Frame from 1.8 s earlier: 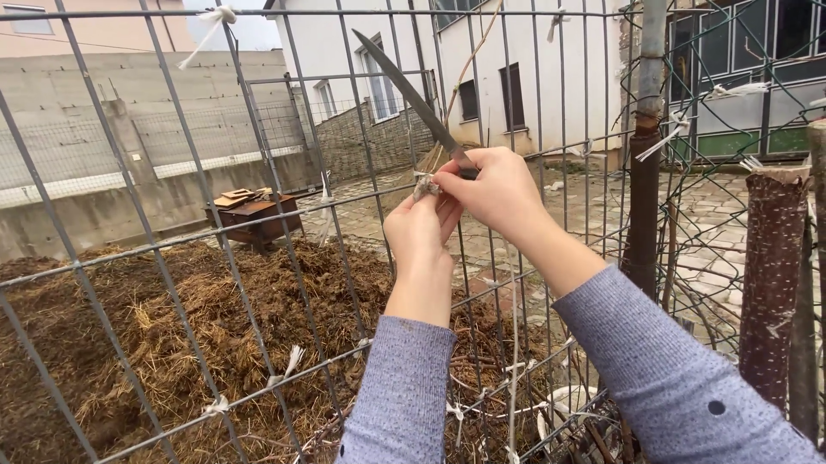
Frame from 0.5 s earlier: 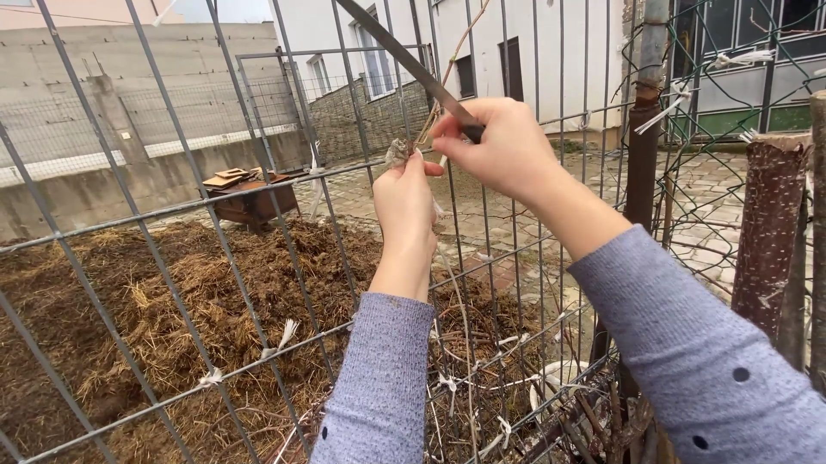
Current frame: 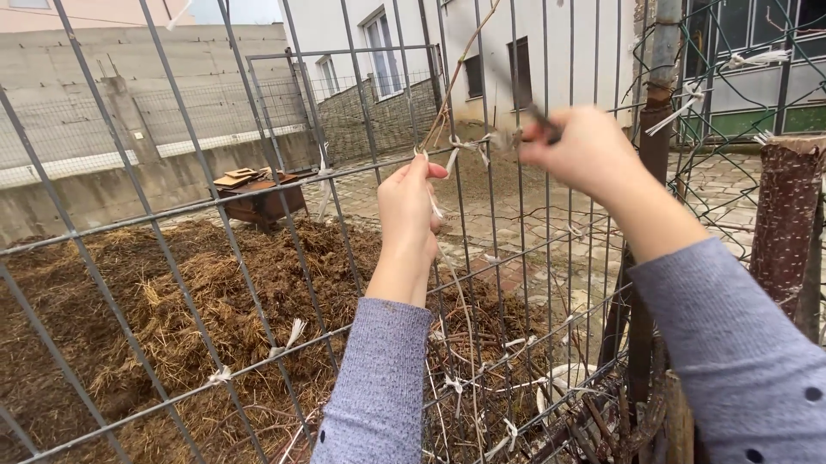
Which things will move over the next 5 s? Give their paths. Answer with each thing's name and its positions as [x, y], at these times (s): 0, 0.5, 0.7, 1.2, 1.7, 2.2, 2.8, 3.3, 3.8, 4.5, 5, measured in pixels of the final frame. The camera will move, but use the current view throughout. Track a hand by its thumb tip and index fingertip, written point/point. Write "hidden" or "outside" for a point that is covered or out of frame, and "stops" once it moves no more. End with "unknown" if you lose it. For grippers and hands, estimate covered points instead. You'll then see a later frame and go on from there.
long knife with dark handle: [527, 103] [452, 139] [439, 126] [447, 126] [477, 127] [475, 125] [479, 127] [464, 103] [476, 88] [518, 151] [442, 126]
long white string: [452, 268] [440, 268] [433, 267] [422, 275] [418, 305] [427, 297] [427, 299] [403, 294] [397, 297] [467, 211] [462, 286]
left hand: [421, 158]/[445, 175] [428, 159]/[450, 169] [430, 162]/[447, 169] [423, 167]/[439, 186] [425, 170]/[438, 189] [421, 168]/[437, 177] [424, 166]/[440, 175] [411, 159]/[407, 196] [401, 164]/[398, 205] [451, 168]/[467, 174] [452, 181]/[462, 190]
right hand: [526, 157]/[524, 147] [431, 200]/[441, 186] [447, 192]/[447, 187] [439, 178]/[432, 180] [426, 164]/[444, 152] [427, 157]/[435, 152] [432, 154]/[440, 137] [456, 116]/[459, 128] [456, 114]/[455, 116] [463, 185]/[474, 183] [437, 175]/[437, 172]

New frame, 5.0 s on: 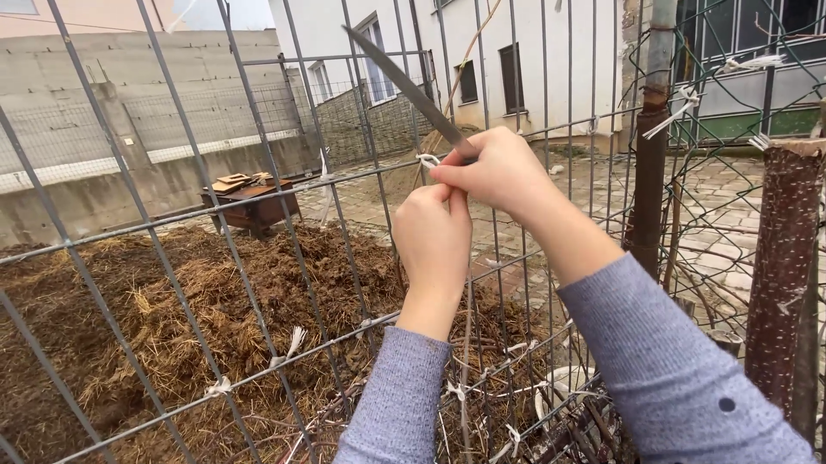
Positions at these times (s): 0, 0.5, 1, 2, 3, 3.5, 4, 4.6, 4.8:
long knife with dark handle: [445, 129] [461, 132] [444, 145] [480, 126] [768, 223] hidden hidden [441, 157] [464, 146]
long white string: [467, 290] [506, 288] [494, 304] [467, 290] [612, 191] [629, 292] [449, 301] [434, 286] [451, 283]
left hand: [455, 184]/[466, 193] [449, 187]/[440, 178] [435, 179]/[445, 194] [436, 185]/[449, 186] [438, 186]/[454, 190] [442, 184]/[452, 188] [441, 186]/[448, 188] [429, 191]/[438, 192] [435, 186]/[445, 190]
right hand: [440, 178]/[440, 175] [448, 180]/[448, 168] [454, 195]/[455, 186] [433, 174]/[442, 156] [749, 138]/[727, 166] unknown

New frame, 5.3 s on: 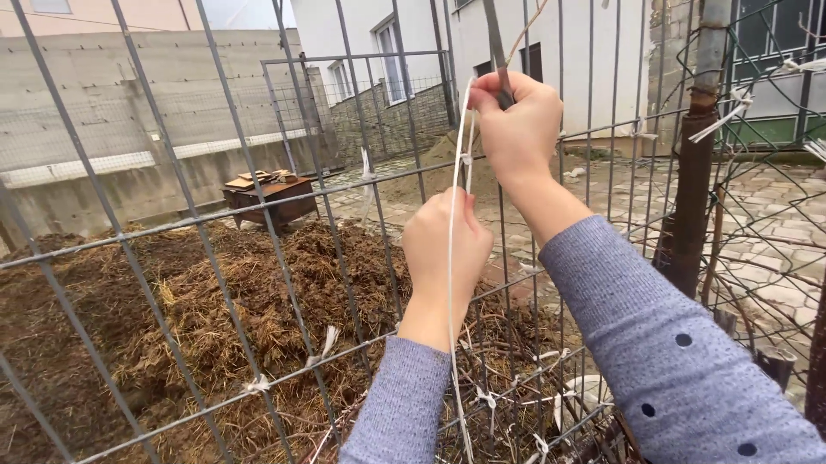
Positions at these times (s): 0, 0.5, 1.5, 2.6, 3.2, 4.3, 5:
long knife with dark handle: [501, 71] [509, 71] [581, 221] [548, 207] [538, 185] [570, 195] [547, 178]
long white string: [450, 264] [453, 259] [446, 298] [464, 298] [481, 297] [499, 148] [492, 140]
left hand: [464, 205]/[469, 213] [474, 208]/[473, 219] [448, 155]/[454, 172] [490, 158]/[474, 133] [477, 141]/[492, 156] [483, 154]/[495, 171] [483, 157]/[495, 168]
right hand: [474, 94]/[469, 94] [474, 87]/[471, 90] [575, 239]/[583, 266] [559, 212]/[548, 245] [552, 185]/[549, 227] [587, 199]/[594, 240] [563, 188]/[568, 221]

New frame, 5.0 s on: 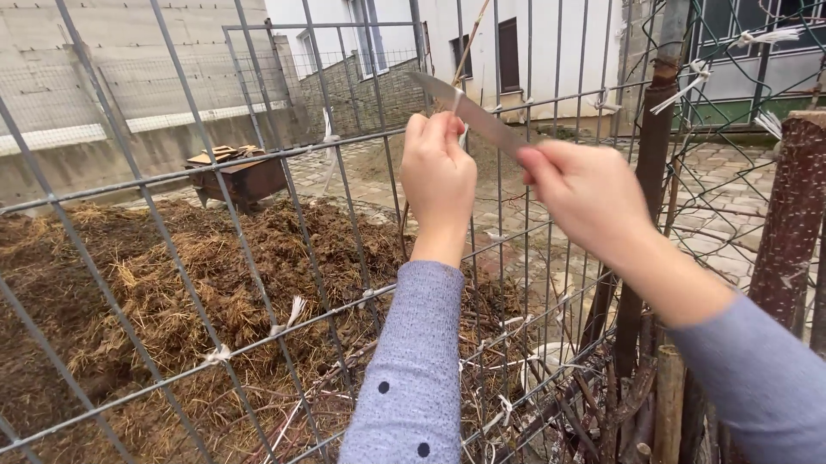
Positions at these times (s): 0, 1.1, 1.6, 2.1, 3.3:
long knife with dark handle: [511, 142] [478, 123] [501, 147] [506, 144] [483, 121]
long white string: [457, 103] [465, 115] [468, 119] stops
right hand: [526, 151]/[531, 186] [493, 135]/[493, 175] [510, 149]/[514, 194] [511, 147]/[517, 191] [494, 130]/[493, 176]

